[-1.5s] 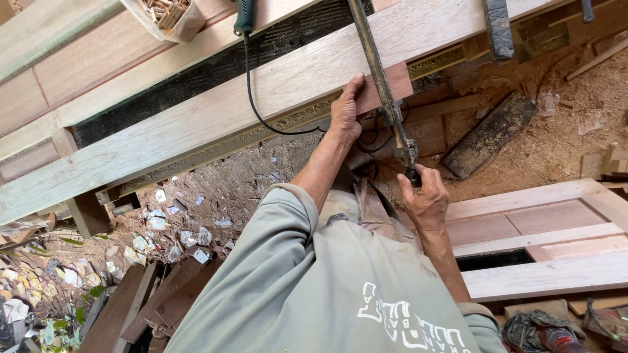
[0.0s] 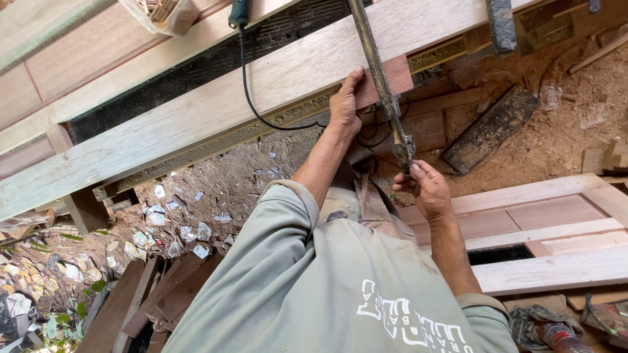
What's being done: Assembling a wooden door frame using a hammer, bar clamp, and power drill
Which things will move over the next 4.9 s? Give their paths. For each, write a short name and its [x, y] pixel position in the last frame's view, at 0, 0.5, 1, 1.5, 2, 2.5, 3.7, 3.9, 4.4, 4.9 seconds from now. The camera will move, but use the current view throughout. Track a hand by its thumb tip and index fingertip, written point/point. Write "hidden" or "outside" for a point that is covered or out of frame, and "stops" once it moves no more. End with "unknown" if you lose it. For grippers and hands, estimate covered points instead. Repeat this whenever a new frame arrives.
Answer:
open-end steel wrench: [595, 6] [595, 6] [595, 6] [595, 6] [595, 6] [595, 6] [407, 195] [382, 198] [391, 198] [401, 184]
long metal bar clamp: [367, 39] [366, 39] [367, 36] [367, 33] [358, 20] outside outside outside outside outside
left hand: [365, 65]/[361, 76] [365, 65]/[362, 77] [370, 67]/[364, 79] [371, 66]/[366, 79] [370, 67]/[364, 80] [363, 68]/[362, 83] [407, 129]/[390, 140] [418, 118]/[399, 137] [422, 130]/[402, 144] [427, 132]/[404, 144]
right hand: [413, 166]/[407, 163] [399, 171]/[404, 163] [393, 163]/[415, 159] [390, 164]/[396, 166] [387, 167]/[392, 170] [481, 108]/[497, 89] [387, 214]/[390, 212] [361, 218]/[365, 215] [372, 223]/[384, 217] [379, 213]/[393, 206]

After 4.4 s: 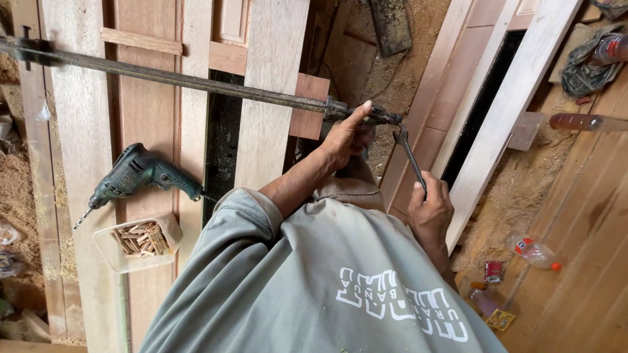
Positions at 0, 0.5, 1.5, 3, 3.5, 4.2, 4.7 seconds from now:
open-end steel wrench: [413, 163] [409, 153] [394, 149] [404, 104] [418, 75] [491, 140] [433, 149]
long metal bar clamp: [196, 82] [195, 83] [196, 89] [188, 83] [177, 83] [182, 78] [183, 78]
left hand: [372, 104]/[368, 117] [375, 99]/[369, 115] [367, 107]/[361, 117] [359, 107]/[361, 113] [353, 98]/[357, 108] [352, 92]/[355, 106] [354, 92]/[355, 104]
right hand: [421, 183]/[422, 171] [418, 176]/[419, 162] [427, 150]/[415, 143] [441, 59]/[429, 59] [468, 12]/[439, 56] [447, 180]/[472, 149] [416, 162]/[416, 171]

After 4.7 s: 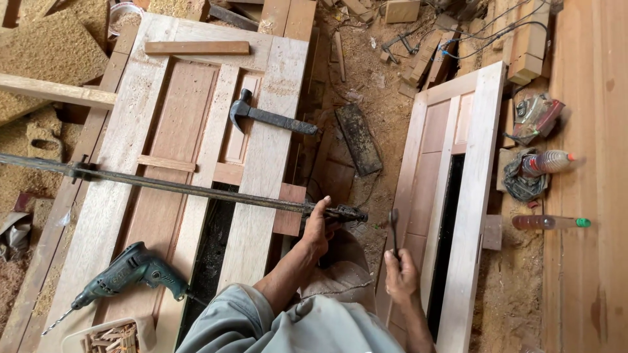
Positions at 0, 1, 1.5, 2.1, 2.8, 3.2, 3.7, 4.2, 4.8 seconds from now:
open-end steel wrench: [395, 240] [361, 245] [360, 243] [362, 241] [363, 251] [363, 248] [369, 239] [355, 227] [351, 213]
right hand: [388, 255]/[390, 265] [358, 260]/[356, 264] [356, 254]/[355, 256] [358, 249]/[355, 251] [367, 252]/[359, 265] [368, 256]/[363, 269] [375, 251]/[368, 261] [359, 244]/[368, 239] [384, 219]/[390, 204]

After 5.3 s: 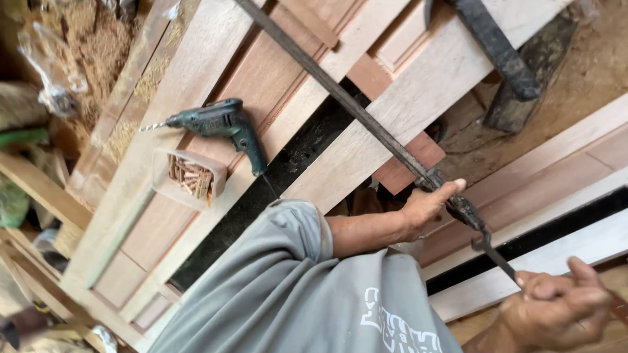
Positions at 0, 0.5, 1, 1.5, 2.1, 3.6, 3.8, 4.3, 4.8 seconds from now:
open-end steel wrench: [504, 266] [355, 161] [252, 68] [250, 53] [248, 52] [247, 55] [247, 58] [243, 60] [246, 80]
black claw hammer: [491, 41] [491, 41] [498, 99] [448, 309] [434, 270] [497, 201] [517, 140] [494, 10] [510, 36]
left hand: [464, 187]/[434, 192] [373, 160]/[371, 158] [283, 94]/[255, 81] [303, 88]/[277, 71] [298, 88]/[279, 71] [294, 88]/[275, 75] [291, 88]/[274, 77] [289, 92]/[272, 82] [254, 131]/[239, 111]
right hand: [602, 284]/[574, 253] [475, 66]/[499, 43] [506, 114]/[494, 113] [451, 300]/[445, 297] [440, 249]/[439, 253] [494, 182]/[479, 187] [514, 124]/[516, 119] [486, 41]/[513, 4] [392, 117]/[394, 104]

